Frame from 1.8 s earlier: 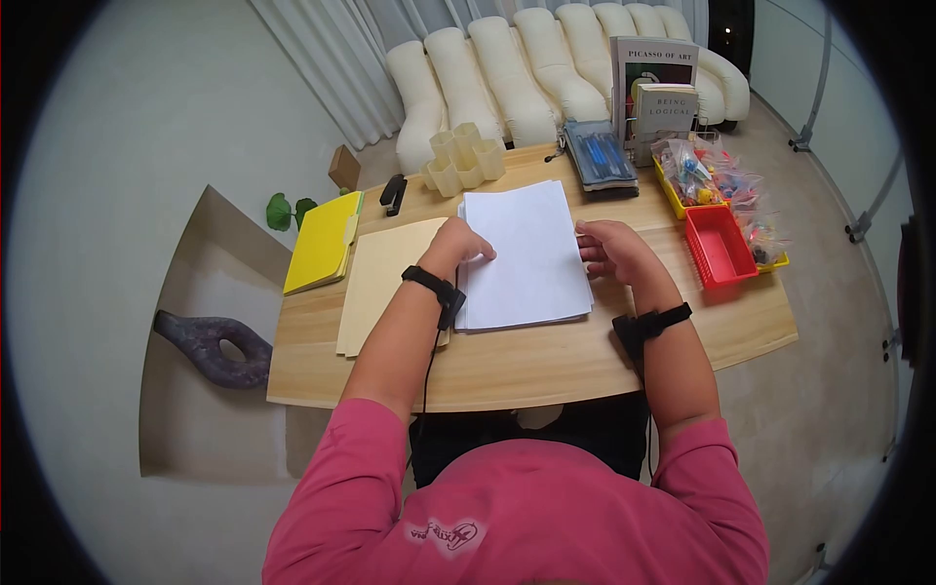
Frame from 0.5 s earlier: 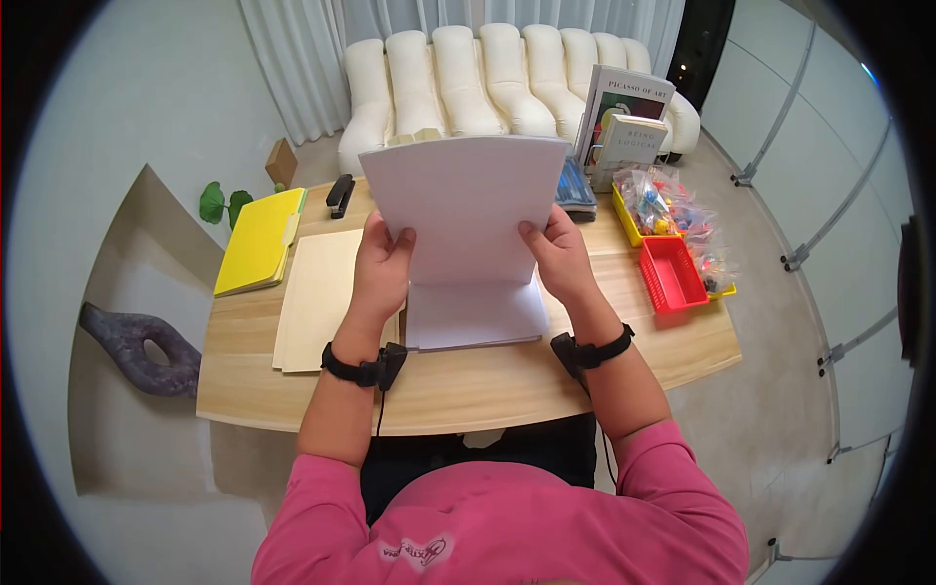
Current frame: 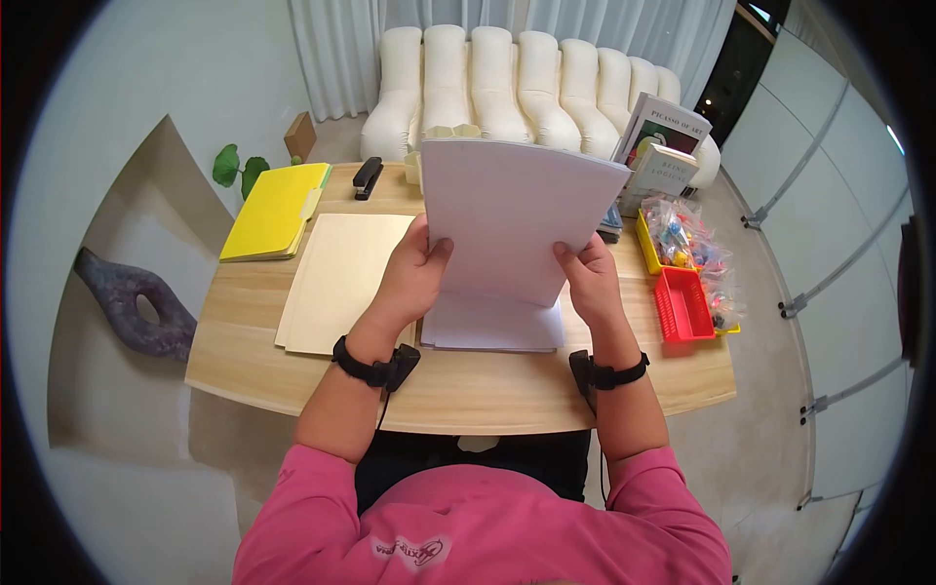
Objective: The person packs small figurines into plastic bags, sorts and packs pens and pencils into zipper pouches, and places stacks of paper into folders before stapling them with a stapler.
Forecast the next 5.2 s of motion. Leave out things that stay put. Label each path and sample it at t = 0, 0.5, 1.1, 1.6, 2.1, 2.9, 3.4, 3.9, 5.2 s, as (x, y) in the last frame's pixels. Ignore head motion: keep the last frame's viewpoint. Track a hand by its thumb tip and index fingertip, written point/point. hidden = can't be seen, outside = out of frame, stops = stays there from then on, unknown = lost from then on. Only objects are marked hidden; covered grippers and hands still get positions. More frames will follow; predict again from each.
sheaf of white paper: (505, 231) (508, 246) (549, 203) (542, 208) (540, 208) (364, 278) (366, 288) (359, 290) (344, 286)
manila folder: (344, 278) (344, 278) (361, 280) (361, 292) (360, 290) (308, 295) (308, 303) stops
left hand: (449, 241)/(455, 214) (453, 245)/(457, 215) (391, 350)/(385, 292) (375, 384)/(368, 335) (351, 344)/(351, 335) (268, 343)/(275, 340) (271, 344)/(280, 350) (272, 345)/(282, 353) (270, 345)/(277, 346)
right hand: (558, 245)/(553, 223) (555, 248)/(551, 229) (596, 231)/(593, 217) (587, 232)/(586, 217) (584, 234)/(582, 221) (396, 266)/(400, 263) (396, 276)/(402, 274) (390, 278)/(397, 277) (350, 167)/(363, 170)

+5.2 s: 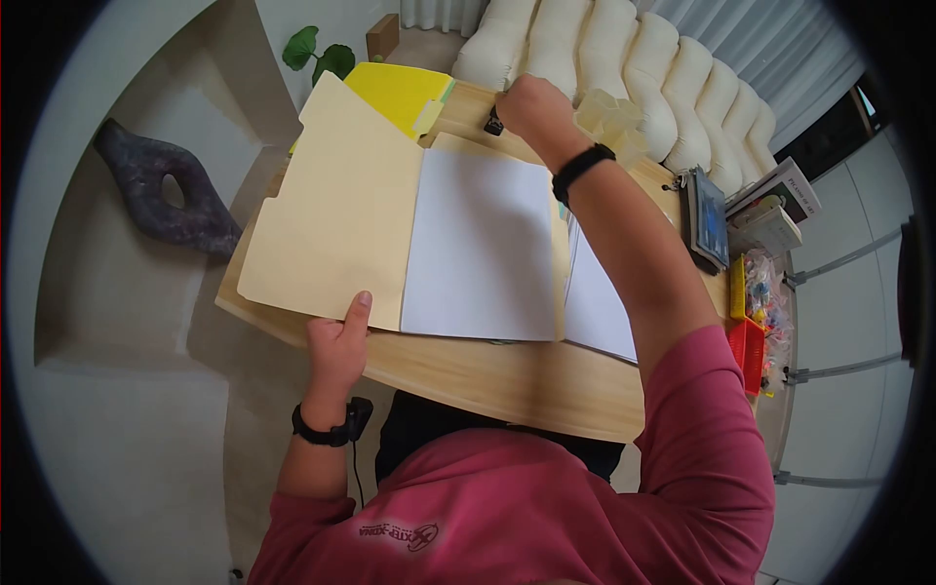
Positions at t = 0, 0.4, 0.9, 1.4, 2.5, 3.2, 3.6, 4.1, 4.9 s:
manila folder: (402, 235) (399, 228) (397, 229) (394, 229) (398, 225) (404, 230) (507, 264) (512, 276) (519, 231)
black stapler: (497, 117) (502, 121) (456, 95) (431, 111) (497, 123) (502, 112) stops
left hand: (363, 293)/(369, 293) (364, 297)/(367, 285) (362, 298)/(366, 283) (362, 301)/(364, 283) (365, 302)/(363, 279) (418, 324)/(399, 279) (448, 304)/(398, 254) (433, 308)/(406, 255) (412, 240)/(417, 222)
right hand: (507, 97)/(517, 105) (495, 99)/(500, 99) (443, 77)/(452, 87) (403, 104)/(421, 104) (497, 96)/(498, 99) (566, 153)/(565, 176) (596, 248)/(587, 247) (587, 287)/(596, 255) (579, 254)/(579, 225)

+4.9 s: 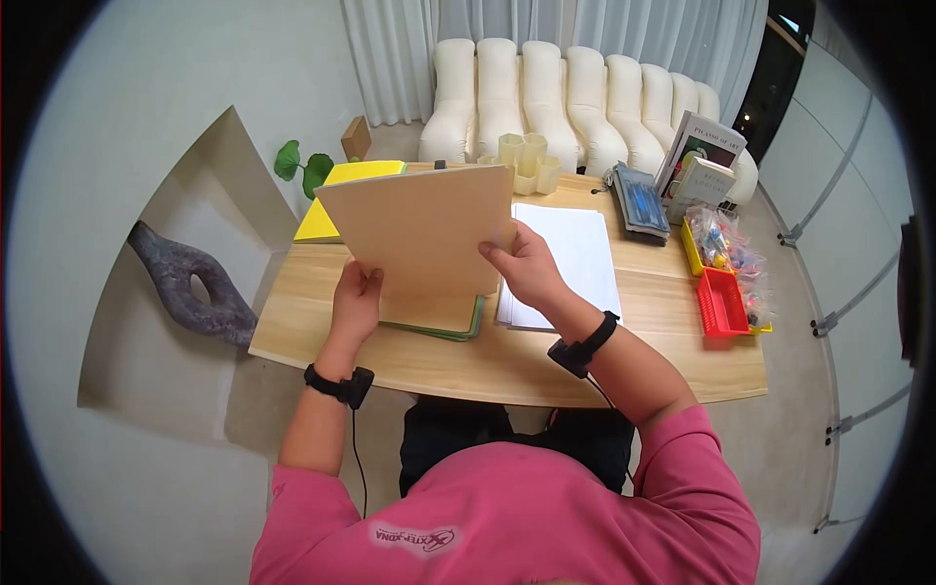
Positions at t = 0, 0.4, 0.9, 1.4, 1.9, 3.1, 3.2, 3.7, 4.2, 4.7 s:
sheaf of white paper: (570, 260) (570, 260) (570, 260) (570, 260) (570, 260) (570, 260) (570, 260) (580, 269) (597, 273) (623, 213)
manila folder: (426, 234) (434, 162) (337, 157) (345, 198) stops
left hand: (378, 270)/(380, 258) (354, 246)/(352, 242) (292, 206)/(291, 205) (299, 228)/(300, 227) (296, 226)/(294, 226) (517, 256)/(507, 237) (518, 258)/(506, 238) (542, 255)/(523, 258) (556, 261)/(527, 240) (567, 211)/(572, 199)
right hand: (482, 243)/(480, 227) (498, 201)/(496, 181) (663, 210)/(655, 203) (653, 234)/(640, 230) unknown

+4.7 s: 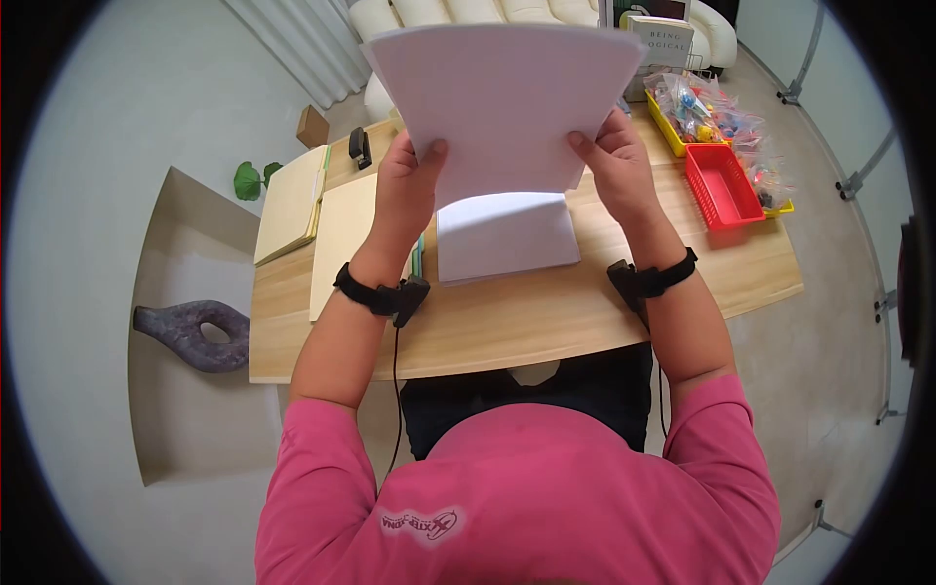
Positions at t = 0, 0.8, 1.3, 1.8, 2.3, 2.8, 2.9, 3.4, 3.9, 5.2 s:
sheaf of white paper: (505, 117) (490, 146) (487, 144) (484, 152) (538, 110) (530, 116) (531, 116) (527, 123) (462, 174) (376, 263)
manila folder: (345, 237) (345, 237) (345, 237) (345, 237) (345, 237) (375, 254) (374, 253) (370, 245) (324, 283) (305, 288)
left hand: (445, 141)/(451, 124) (434, 165)/(433, 149) (439, 169)/(438, 154) (434, 176)/(436, 159) (397, 245)/(381, 220) (411, 333)/(389, 291) (404, 333)/(389, 294) (369, 303)/(365, 303) (275, 313)/(286, 304) (300, 325)/(314, 353)
right hand: (572, 133)/(575, 100) (552, 147)/(544, 122) (544, 156)/(546, 116) (542, 157)/(534, 130) (591, 125)/(580, 114) (584, 131)/(576, 122) (585, 130)/(576, 123) (578, 137)/(569, 128) (505, 171)/(503, 168) (393, 253)/(400, 252)

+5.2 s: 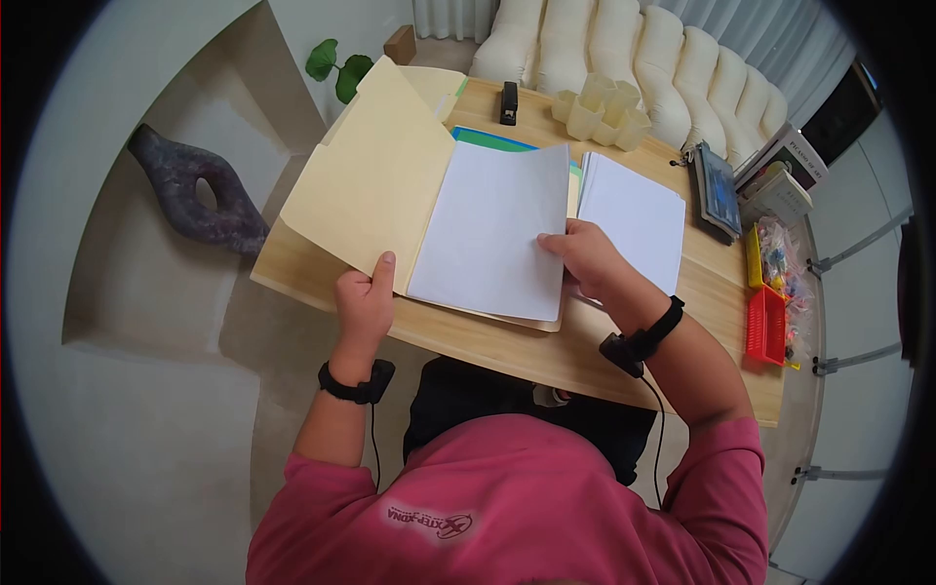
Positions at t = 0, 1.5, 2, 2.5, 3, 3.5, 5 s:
manila folder: (421, 215) (421, 199) (420, 193) (419, 195) (419, 196) (419, 195) (504, 230)
black stapler: (509, 102) (509, 109) (496, 100) (467, 116) (465, 123) (500, 102) (512, 103)
left hand: (387, 253)/(382, 292) (388, 255)/(396, 277) (388, 254)/(395, 268) (386, 259)/(393, 266) (386, 261)/(393, 260) (386, 258)/(392, 256) (434, 268)/(402, 234)
right hand: (539, 237)/(534, 237) (495, 80)/(511, 86) (490, 79)/(501, 88) (449, 87)/(464, 99) (453, 100)/(445, 95) (502, 78)/(509, 90) (610, 149)/(609, 161)

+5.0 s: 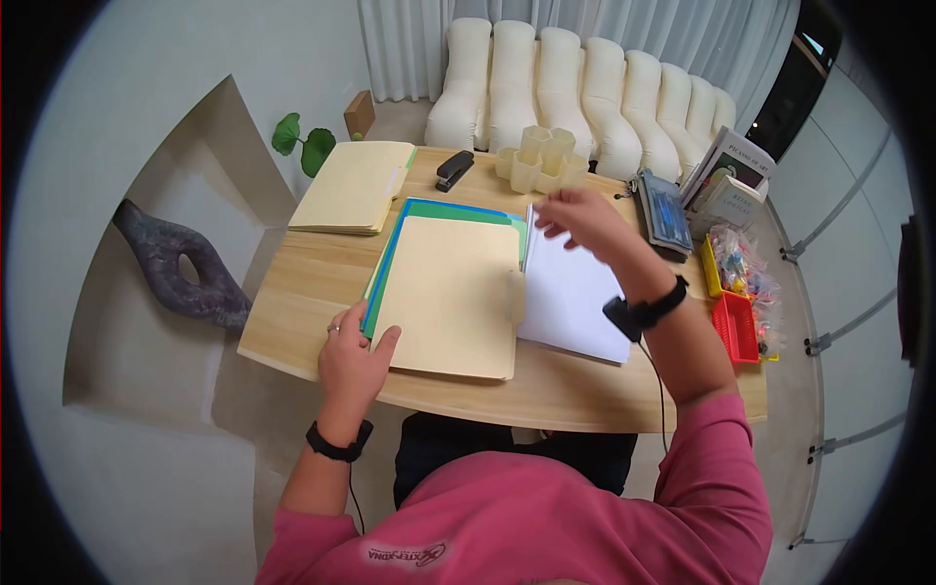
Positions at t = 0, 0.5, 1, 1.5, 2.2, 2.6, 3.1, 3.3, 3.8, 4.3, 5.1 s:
manila folder: (449, 294) (470, 334) (542, 329) (546, 379) (552, 290) (354, 121) (361, 174) (362, 180) (362, 182) (414, 176) (414, 176)
left hand: (395, 333)/(365, 306) (403, 361)/(395, 328) (437, 366)/(435, 341) (447, 368)/(448, 346) (426, 353)/(427, 345) (293, 195)/(293, 203) (298, 206)/(301, 211) (301, 212)/(303, 217) (301, 223)/(292, 232) (407, 197)/(398, 188) (555, 286)/(531, 246)
right hand: (537, 203)/(541, 213) (565, 336)/(563, 322) (602, 322)/(608, 294) (597, 364)/(606, 328) (615, 315)/(616, 289) (721, 243)/(705, 233) (708, 256)/(694, 250) (702, 256)/(688, 250) (697, 256)/(683, 251) (673, 262)/(662, 261) (653, 273)/(643, 276)

